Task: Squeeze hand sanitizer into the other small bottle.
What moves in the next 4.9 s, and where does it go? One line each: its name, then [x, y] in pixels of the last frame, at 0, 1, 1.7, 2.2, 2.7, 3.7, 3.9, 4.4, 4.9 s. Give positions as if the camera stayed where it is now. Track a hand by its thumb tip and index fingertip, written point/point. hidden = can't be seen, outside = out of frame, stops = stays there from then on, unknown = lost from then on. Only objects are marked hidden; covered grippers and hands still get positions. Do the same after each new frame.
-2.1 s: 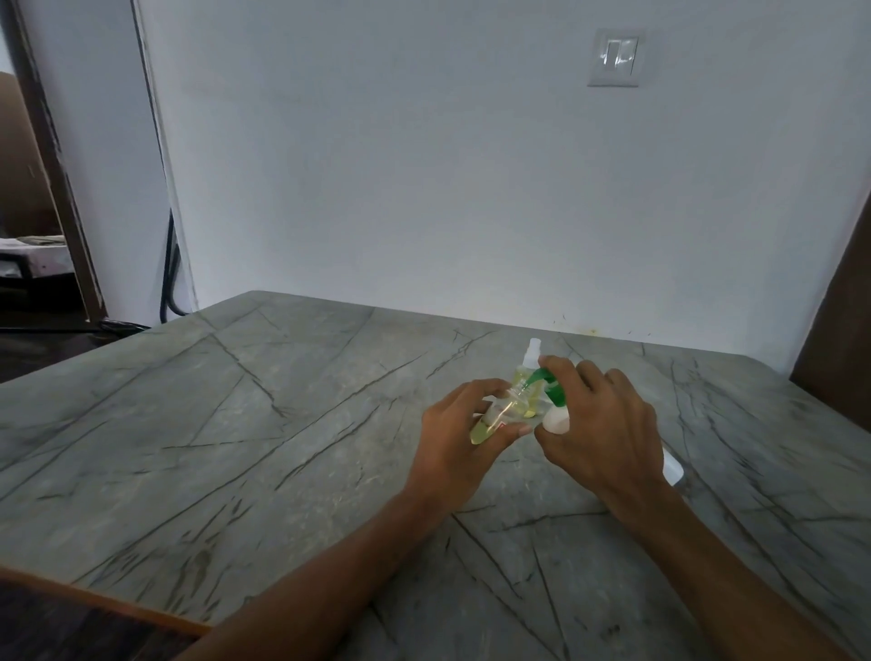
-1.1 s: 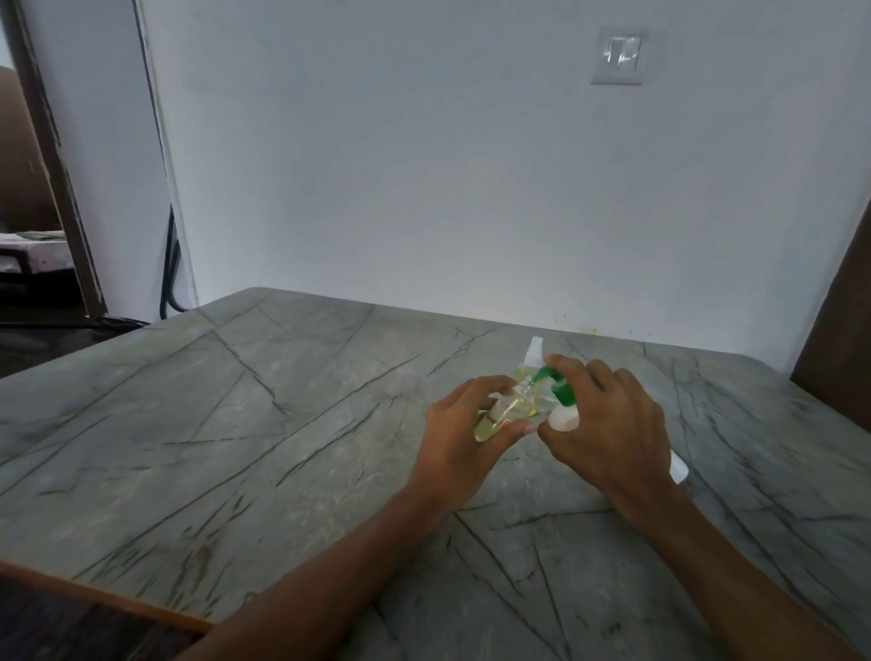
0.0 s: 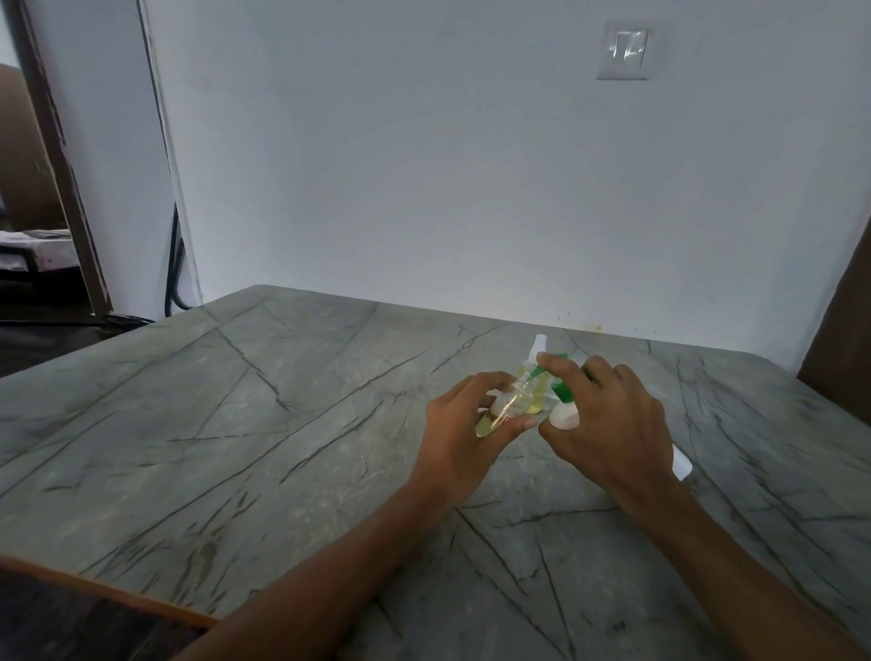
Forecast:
right hand: [535, 427]/[550, 358] [535, 423]/[556, 350] [539, 428]/[553, 336] [545, 432]/[551, 353] [546, 425]/[550, 342] [535, 424]/[546, 347] [533, 423]/[539, 336] [533, 420]/[547, 350] [538, 423]/[545, 343]

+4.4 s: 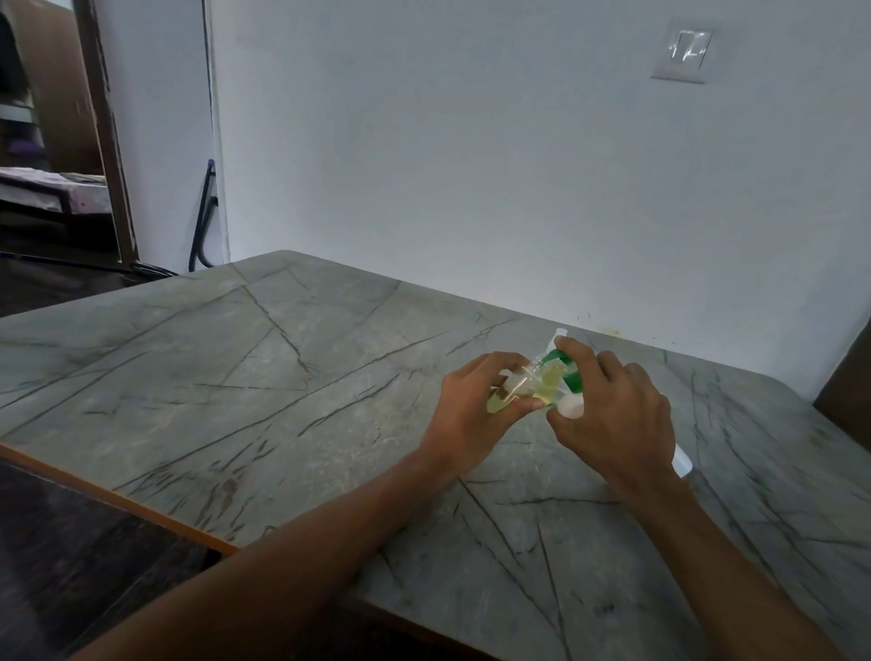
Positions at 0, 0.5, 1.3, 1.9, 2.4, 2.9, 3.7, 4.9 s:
right hand: [545, 410]/[568, 343] [550, 413]/[568, 337] [544, 409]/[568, 348] [549, 422]/[564, 329] [550, 410]/[568, 345] [546, 410]/[571, 324] [544, 408]/[569, 343] [547, 408]/[569, 342]

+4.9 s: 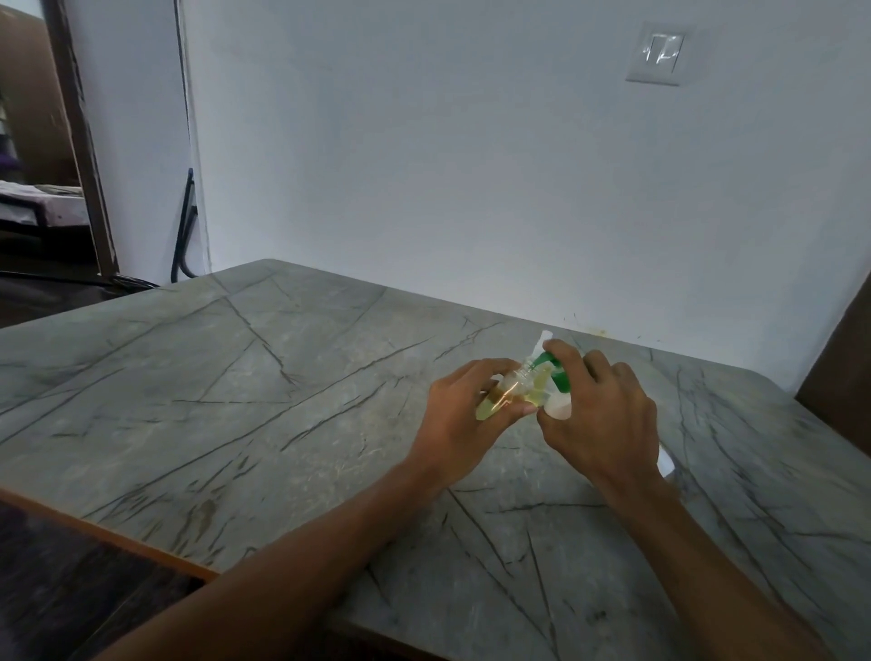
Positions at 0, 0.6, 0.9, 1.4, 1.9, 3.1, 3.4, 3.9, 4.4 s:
left hand: [536, 404]/[517, 363] [523, 390]/[507, 353] [534, 400]/[516, 358] [526, 391]/[509, 354] [532, 398]/[514, 357] [532, 395]/[514, 356] [527, 392]/[509, 355] [526, 394]/[508, 357] [534, 401]/[516, 361]

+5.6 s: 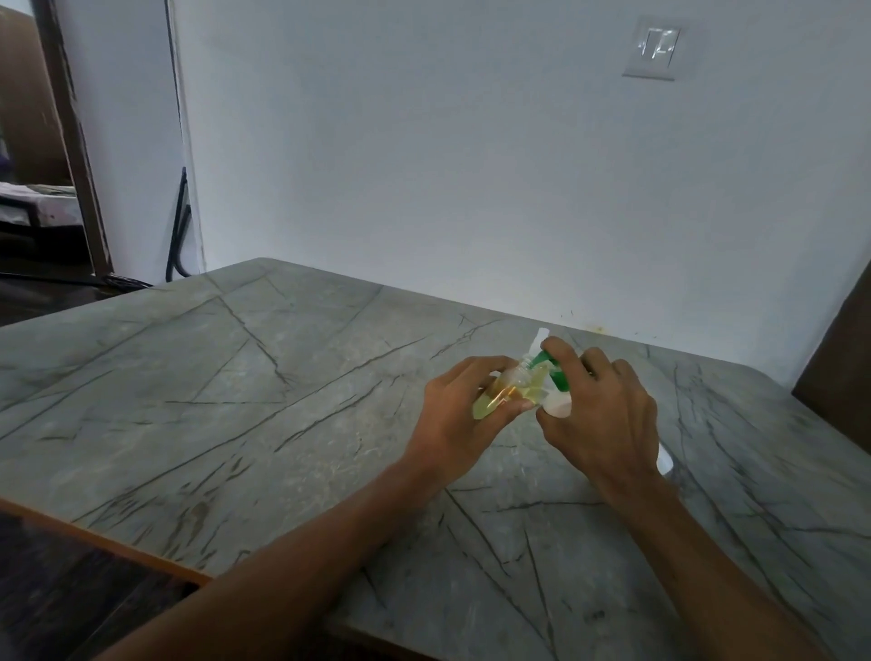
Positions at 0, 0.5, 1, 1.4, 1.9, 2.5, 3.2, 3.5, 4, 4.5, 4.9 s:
right hand: [535, 410]/[554, 344] [537, 417]/[550, 331] [531, 408]/[555, 345] [533, 410]/[557, 328] [532, 413]/[554, 338] [532, 408]/[555, 333] [530, 409]/[557, 342] [529, 406]/[556, 341] [529, 409]/[552, 336] [530, 416]/[555, 345] [518, 395]/[566, 320]

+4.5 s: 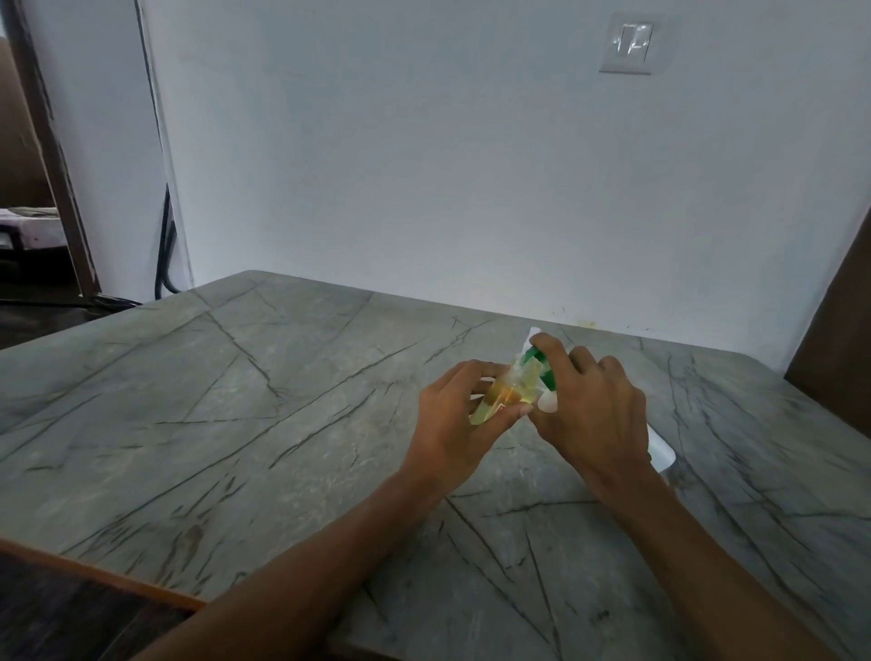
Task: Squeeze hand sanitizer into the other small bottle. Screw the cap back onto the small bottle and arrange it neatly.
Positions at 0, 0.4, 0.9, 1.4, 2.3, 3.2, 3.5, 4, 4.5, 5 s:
white Dettol bottle with green pump: [595, 421] [587, 415] [611, 384] [639, 372] [639, 378] stops
small clear bottle: [494, 397] [493, 389] [479, 387] [474, 393] [474, 394] [479, 397] [479, 397] [481, 398] [484, 400] [488, 399]
blue spray cap with tube: hidden hidden [565, 396] [565, 396] [565, 396] [567, 399] [568, 400] [631, 328] [574, 330] [524, 347]
left hand: [530, 403]/[506, 367] [525, 392]/[503, 355] [503, 389]/[481, 351] [496, 390]/[476, 360] [495, 392]/[477, 367] [499, 394]/[481, 367] [499, 395]/[482, 366] [504, 398]/[482, 369] [505, 399]/[485, 369] [511, 402]/[492, 374]
right hand: [525, 416]/[546, 344] [513, 396]/[556, 318] [569, 343]/[630, 307] [604, 335]/[661, 315] [605, 336]/[677, 310] [568, 393]/[563, 385] [565, 396]/[577, 390] [608, 336]/[611, 323] [555, 341]/[555, 320] [516, 368]/[511, 342]

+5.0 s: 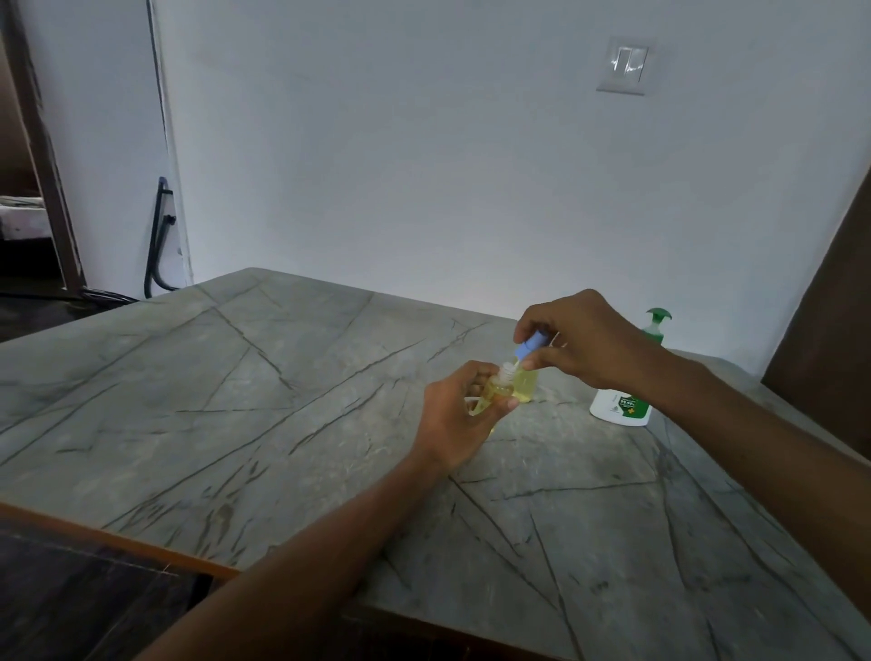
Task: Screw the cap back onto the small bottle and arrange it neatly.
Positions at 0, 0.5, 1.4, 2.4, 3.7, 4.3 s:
small clear bottle: [494, 394] [488, 396] [488, 399] [488, 399] [436, 341] [435, 357]
blue spray cap with tube: [531, 345] [507, 357] [497, 357] [499, 359] [444, 310] [443, 326]
left hand: [516, 397]/[498, 371] [511, 392]/[494, 370] [509, 388]/[489, 360] [511, 388]/[488, 361] [451, 331]/[436, 322] [452, 354]/[434, 340]
right hand: [522, 365]/[517, 341] [507, 368]/[494, 355] [493, 367]/[492, 361] [498, 381]/[482, 368] [634, 376]/[627, 376] [650, 404]/[677, 385]

